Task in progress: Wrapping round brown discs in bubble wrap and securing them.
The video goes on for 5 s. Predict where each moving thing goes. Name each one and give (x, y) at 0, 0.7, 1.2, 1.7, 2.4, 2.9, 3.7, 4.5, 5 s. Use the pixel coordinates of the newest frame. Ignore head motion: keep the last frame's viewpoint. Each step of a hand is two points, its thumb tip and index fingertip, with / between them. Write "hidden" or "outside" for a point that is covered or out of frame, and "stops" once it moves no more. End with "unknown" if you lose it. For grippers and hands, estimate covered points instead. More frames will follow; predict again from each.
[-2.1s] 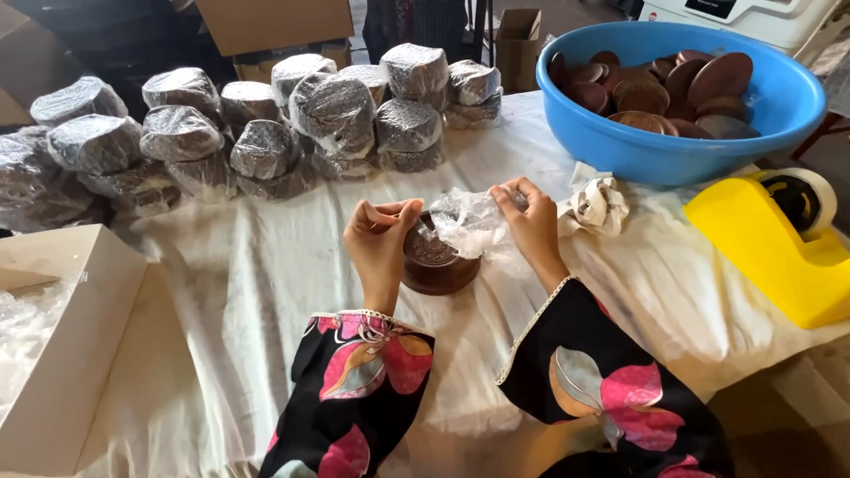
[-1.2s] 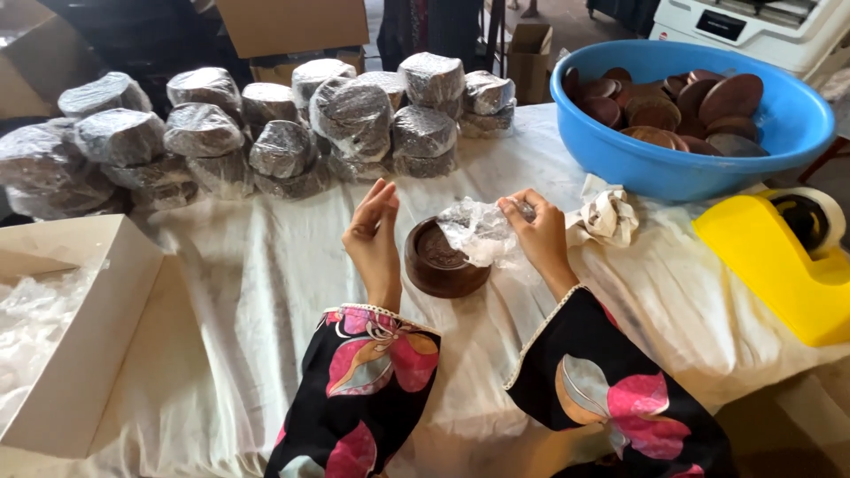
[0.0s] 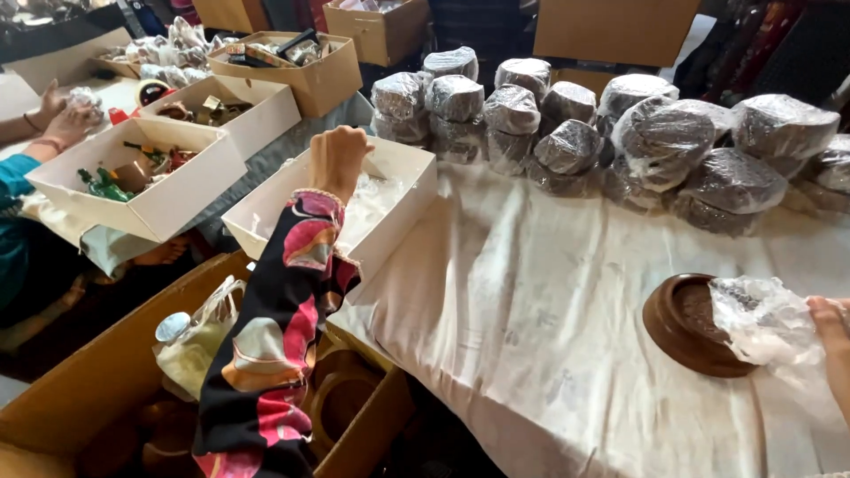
clear bubble wrap sheet: (768, 323) (761, 332) (741, 330) (829, 336) (825, 347) (748, 303) (770, 348) stops
left hand: (362, 141)/(347, 151) (352, 155)/(364, 134) (362, 154)/(358, 150) (802, 338)/(789, 272) (805, 369)/(826, 272) (685, 225)/(692, 231) (765, 289)/(761, 278) (768, 293)/(765, 286) (731, 252)/(724, 251)
right hand: (819, 305)/(808, 320) (808, 312)/(811, 322) (795, 306)/(804, 315) outside outside outside outside outside outside

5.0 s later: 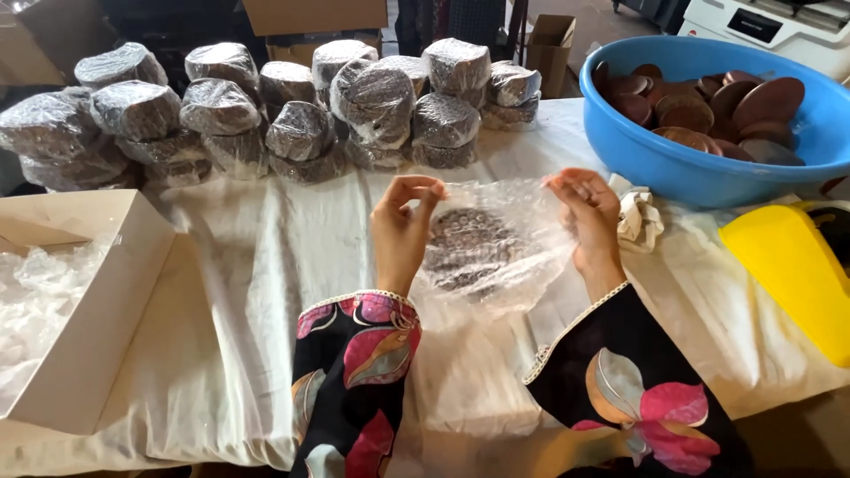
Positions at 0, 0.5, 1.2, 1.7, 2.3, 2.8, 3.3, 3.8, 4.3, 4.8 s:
clear bubble wrap sheet: (494, 244) (470, 241) (483, 277) (492, 270) (501, 278) (509, 258) (500, 276) (498, 281) stops
left hand: (436, 184)/(434, 185) (395, 172)/(379, 161) (491, 211)/(488, 209) (476, 201)/(477, 198) (511, 232)/(510, 222) (483, 209)/(485, 201) (467, 206)/(464, 202) (458, 196)/(458, 187) (472, 202)/(463, 206) (444, 198)/(443, 175)
right hand: (555, 182)/(563, 173) (523, 204)/(525, 185) (501, 223)/(499, 213) (504, 211)/(500, 213) (515, 204)/(508, 205) (539, 192)/(535, 191) (517, 204)/(517, 205) (504, 212)/(506, 213) stops

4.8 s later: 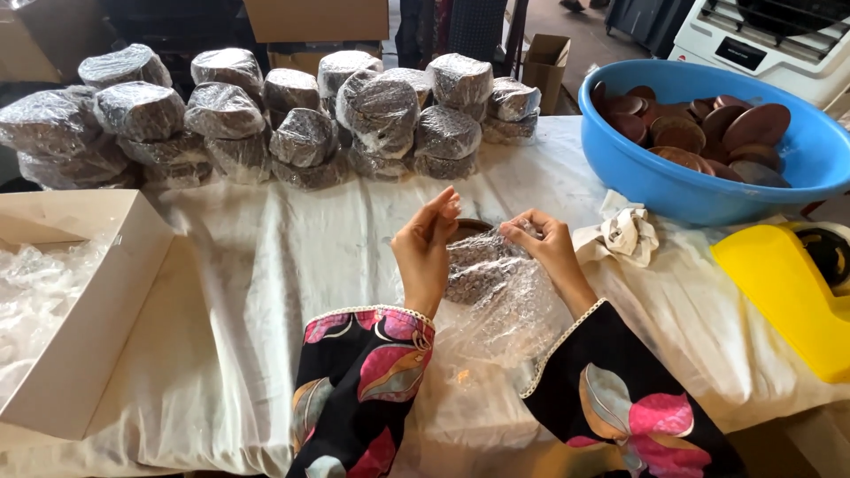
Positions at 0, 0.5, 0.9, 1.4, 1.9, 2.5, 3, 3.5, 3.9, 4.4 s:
left hand: (449, 211)/(448, 189) (451, 206)/(440, 212) (437, 203)/(421, 218) (436, 201)/(418, 217) (421, 208)/(417, 182) (427, 199)/(415, 216) (253, 193)/(270, 185) (18, 243)/(11, 241) (26, 234)/(12, 221) outside

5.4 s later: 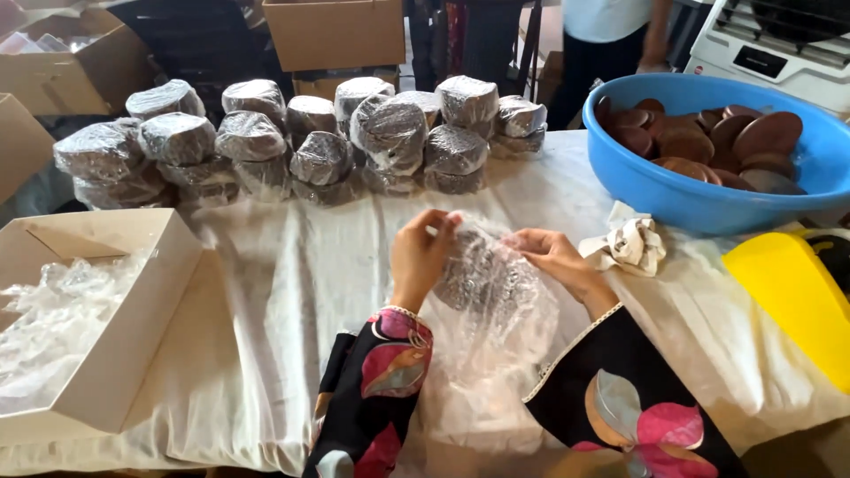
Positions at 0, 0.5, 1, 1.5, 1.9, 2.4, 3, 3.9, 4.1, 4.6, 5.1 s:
clear bubble wrap sheet: (489, 303) (497, 285) (473, 293) (464, 271) (480, 290) (481, 275) (478, 272) (475, 276) (476, 276) (478, 280) (482, 281)
left hand: (458, 223)/(453, 224) (467, 226)/(450, 212) (451, 216)/(440, 216) (388, 215)/(376, 209) (493, 246)/(487, 220) (475, 227)/(469, 228) (471, 219)/(465, 227) (486, 237)/(488, 232) (485, 233)/(484, 224) (492, 236)/(489, 231) (494, 237)/(485, 239)
right hand: (512, 249)/(508, 242) (541, 218)/(533, 215) (506, 278)/(487, 238) (521, 254)/(519, 217) (504, 268)/(497, 235) (517, 248)/(517, 236) (518, 253)/(522, 233) (517, 249)/(517, 234) (518, 247)/(521, 231) (510, 252)/(517, 238) (511, 251)/(519, 235)

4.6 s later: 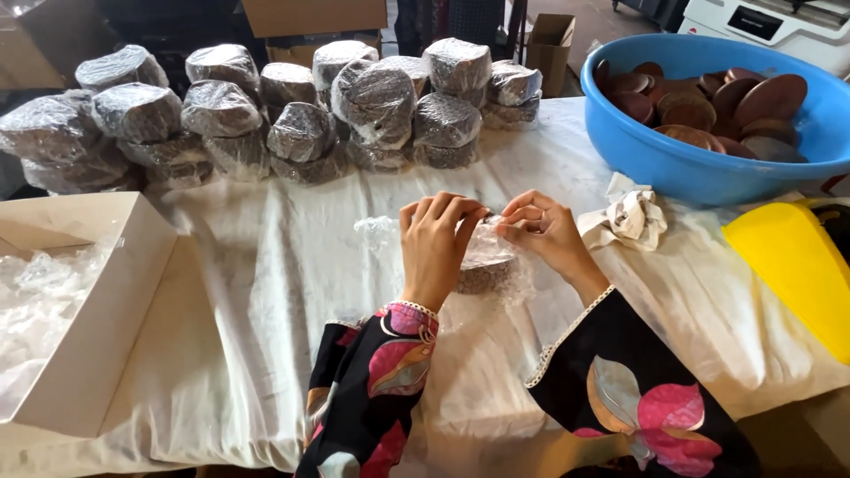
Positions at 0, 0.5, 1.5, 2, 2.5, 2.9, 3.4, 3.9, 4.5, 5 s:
left hand: (482, 213)/(479, 208) (484, 214)/(475, 216) (483, 213)/(476, 219) (451, 197)/(457, 201) (460, 202)/(460, 196) (483, 218)/(468, 194) (472, 208)/(466, 204) (473, 209)/(463, 195) (479, 221)/(466, 186) (470, 211)/(462, 207)
right hand: (500, 230)/(508, 214) (501, 229)/(509, 211) (494, 233)/(501, 227) (510, 219)/(518, 212) (519, 219)/(514, 201) (514, 224)/(507, 196) (510, 219)/(508, 199) (487, 246)/(496, 195) (518, 216)/(517, 181) (492, 223)/(498, 214)

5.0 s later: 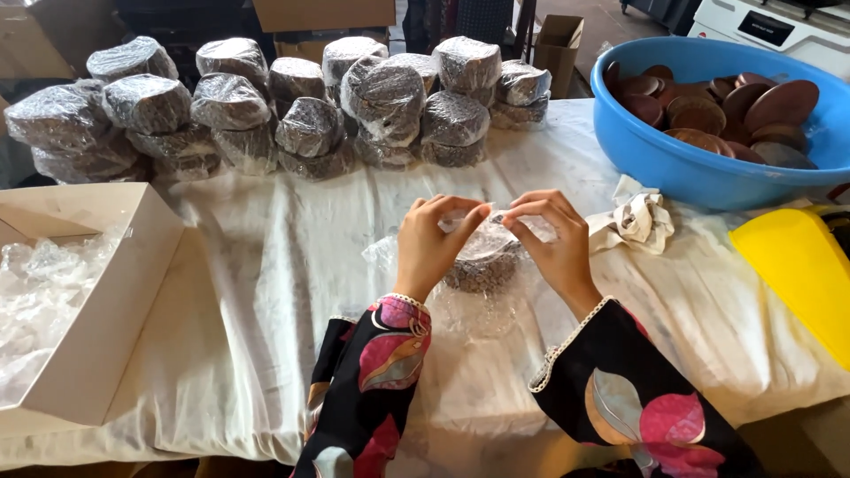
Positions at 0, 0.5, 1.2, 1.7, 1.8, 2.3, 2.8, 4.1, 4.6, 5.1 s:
clear bubble wrap sheet: (471, 263) (459, 269) (456, 264) (458, 267) (456, 268) (454, 266) (472, 234) (470, 272) (469, 270) (491, 254)
left hand: (484, 209)/(476, 205) (467, 205)/(447, 168) (474, 204)/(455, 169) (469, 206)/(462, 208) (469, 204)/(459, 208) (465, 200)/(457, 202) (499, 222)/(479, 213) (484, 220)/(475, 206) (475, 219)/(474, 214) (505, 230)/(505, 219)
right hand: (505, 222)/(512, 213) (494, 235)/(499, 228) (484, 229)/(495, 201) (490, 229)/(496, 223) (490, 236)/(492, 231) (487, 236)/(493, 230) (512, 210)/(526, 200) (520, 210)/(521, 204) (511, 228)/(521, 203) (542, 213)/(557, 216)

